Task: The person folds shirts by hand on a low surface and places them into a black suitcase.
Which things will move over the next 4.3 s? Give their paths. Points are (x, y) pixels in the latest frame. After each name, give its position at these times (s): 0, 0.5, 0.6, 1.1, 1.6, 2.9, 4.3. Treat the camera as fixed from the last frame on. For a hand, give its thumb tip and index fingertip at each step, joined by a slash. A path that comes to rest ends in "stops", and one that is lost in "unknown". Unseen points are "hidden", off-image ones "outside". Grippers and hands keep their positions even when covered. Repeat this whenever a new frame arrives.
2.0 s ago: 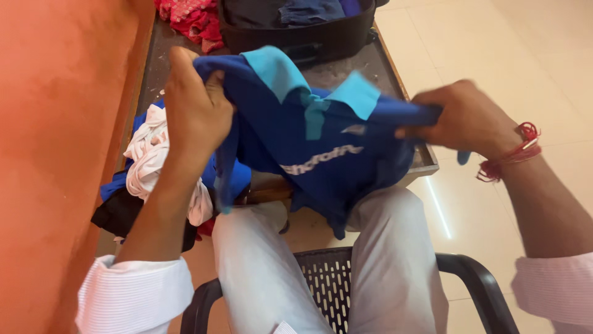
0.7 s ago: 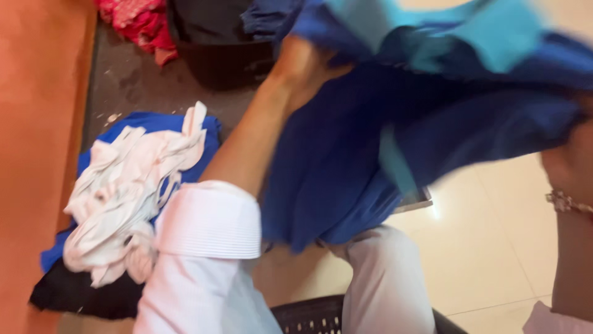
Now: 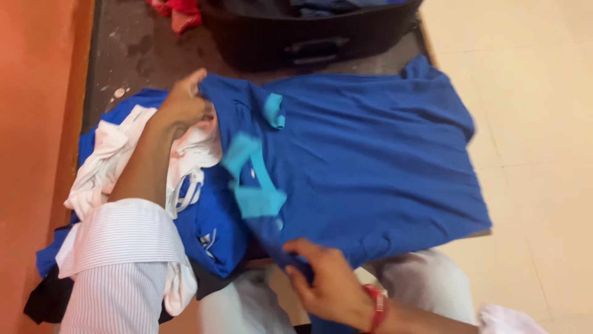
blue polo shirt with turquoise collar: (347, 162) (327, 162) (328, 163) (332, 163) (318, 161) (330, 162) (328, 145)
left hand: (206, 102)/(206, 68) (189, 81)/(150, 45) (193, 84)/(155, 60) (200, 165)/(192, 159) (133, 188)/(105, 172) (222, 268)/(209, 259) (210, 187)/(201, 187)
right hand: (292, 269)/(287, 243) (219, 281)/(211, 254) (216, 292)/(202, 251) (218, 297)/(213, 250) (241, 278)/(249, 255) (483, 190)/(520, 186) (488, 171)/(487, 171)

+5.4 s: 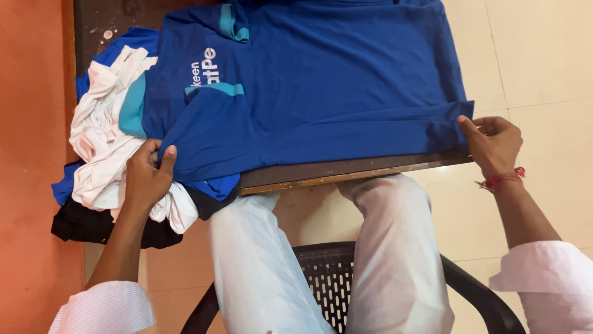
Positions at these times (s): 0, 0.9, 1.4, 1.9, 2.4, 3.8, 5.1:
blue polo shirt with turquoise collar: (310, 83) (316, 101) (311, 102) (307, 100) outside (305, 103) (293, 107)
left hand: (175, 147)/(172, 153) (161, 168)/(162, 171) (170, 182)/(167, 183) (138, 157)/(135, 154) outside (141, 168)/(147, 159) (164, 84)/(157, 83)
right hand: (461, 121)/(474, 128) (518, 153)/(495, 146) (475, 185)/(463, 190) (508, 169)/(510, 174) (545, 104)/(538, 111) (510, 124)/(494, 131) (459, 126)/(464, 132)

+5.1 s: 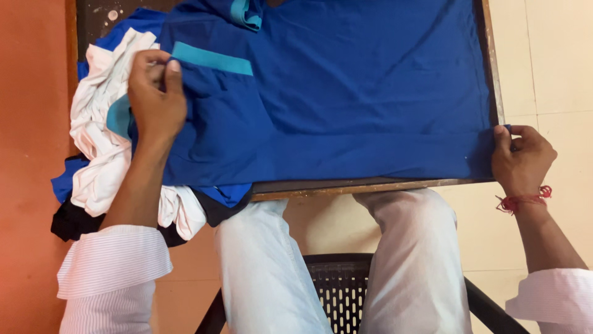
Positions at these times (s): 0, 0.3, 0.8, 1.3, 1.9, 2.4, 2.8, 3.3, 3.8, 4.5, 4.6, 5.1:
blue polo shirt with turquoise collar: (320, 97) (322, 93) (324, 95) (319, 97) (317, 97) (322, 96) (326, 93) (325, 94) (317, 104) (315, 110) (314, 109) (325, 115)
left hand: (178, 64)/(169, 62) (184, 136)/(163, 138) (160, 142)/(147, 138) (154, 158)/(148, 151) (158, 158)/(150, 145) (235, 146)/(201, 108) (246, 152)/(197, 109) (229, 36)/outside (213, 10)/outside (196, 99)/(193, 68) (197, 117)/(196, 73) (177, 34)/(160, 39)
right hand: (501, 130)/(505, 137) (497, 133)/(504, 136) (516, 139)/(522, 138) (512, 141)/(521, 144) (510, 133)/(516, 133) (417, 153)/(439, 109) (421, 160)/(456, 107) (482, 7)/outside (487, 3)/outside (485, 57)/(481, 52) (483, 61)/(478, 53) (489, 34)/(487, 22)

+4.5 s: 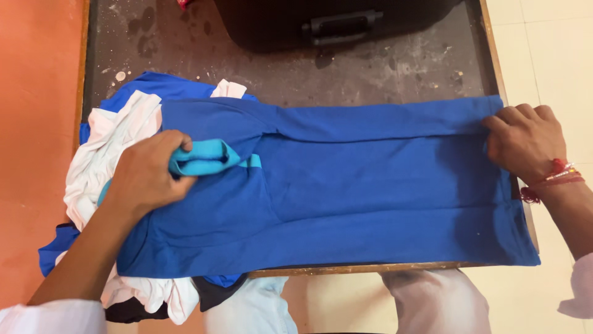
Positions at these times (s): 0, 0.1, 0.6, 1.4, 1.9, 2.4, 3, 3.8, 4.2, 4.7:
blue polo shirt with turquoise collar: (320, 186) (318, 183) (330, 184) (318, 179) (319, 181) (322, 185) (325, 178) (323, 182) (316, 184) (305, 181)
left hand: (192, 177)/(191, 147) (193, 193)/(195, 149) (178, 101)/(161, 104) (225, 192)/(208, 165) (192, 173)/(194, 167) (216, 158)/(198, 148) (251, 149)/(209, 114) (252, 152)/(211, 116) (252, 151)/(211, 114) (323, 176)/(305, 154)
right hand: (496, 133)/(491, 127) (494, 136)/(488, 128) (498, 108)/(495, 97) (462, 138)/(466, 128) (485, 126)/(478, 128) (444, 134)/(449, 122) (397, 134)/(430, 90) (414, 139)/(453, 101) (418, 141)/(460, 101) (486, 195)/(504, 185)

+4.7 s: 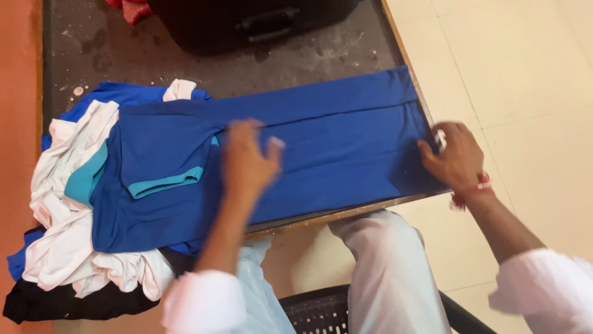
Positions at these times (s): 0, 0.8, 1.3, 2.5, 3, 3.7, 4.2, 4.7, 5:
blue polo shirt with turquoise collar: (269, 160) (278, 152) (284, 153) (279, 153) (251, 154) (239, 156) (237, 156) (234, 155) (250, 156)
left hand: (277, 145)/(259, 128) (383, 210)/(379, 189) (454, 180)/(447, 153) (433, 167)/(427, 164) (366, 183)/(356, 179) (339, 173)/(333, 155) (336, 177)/(320, 167) (327, 182)/(321, 168) (382, 188)/(374, 193)
right hand: (420, 142)/(433, 132) (453, 173)/(461, 181) (461, 165)/(458, 154) (421, 62)/(425, 66) (347, 69)/(353, 68) (328, 91)/(333, 87) (315, 95)/(326, 94) (334, 77)/(340, 77) (369, 80)/(380, 85)

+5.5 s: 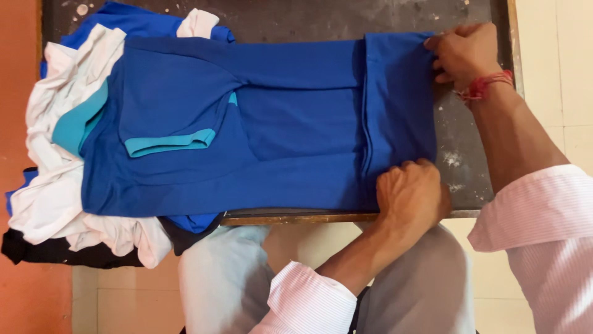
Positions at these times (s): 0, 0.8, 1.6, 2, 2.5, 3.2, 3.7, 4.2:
blue polo shirt with turquoise collar: (264, 125) (326, 127) (297, 128) (302, 128) (307, 127) (311, 128) (319, 125) (300, 131)
left hand: (429, 189)/(422, 176) (455, 176)/(439, 182) (346, 183)/(331, 162) (337, 187)/(328, 175) (371, 185)/(362, 182) (410, 189)/(384, 181) (427, 193)/(418, 191) (357, 185)/(341, 196)
right hand: (430, 40)/(437, 43) (494, 11)/outside (342, 39)/(351, 26) (330, 41)/(338, 26) (392, 42)/(407, 35) (408, 42)/(416, 40) (413, 40)/(425, 39) (391, 3)/outside

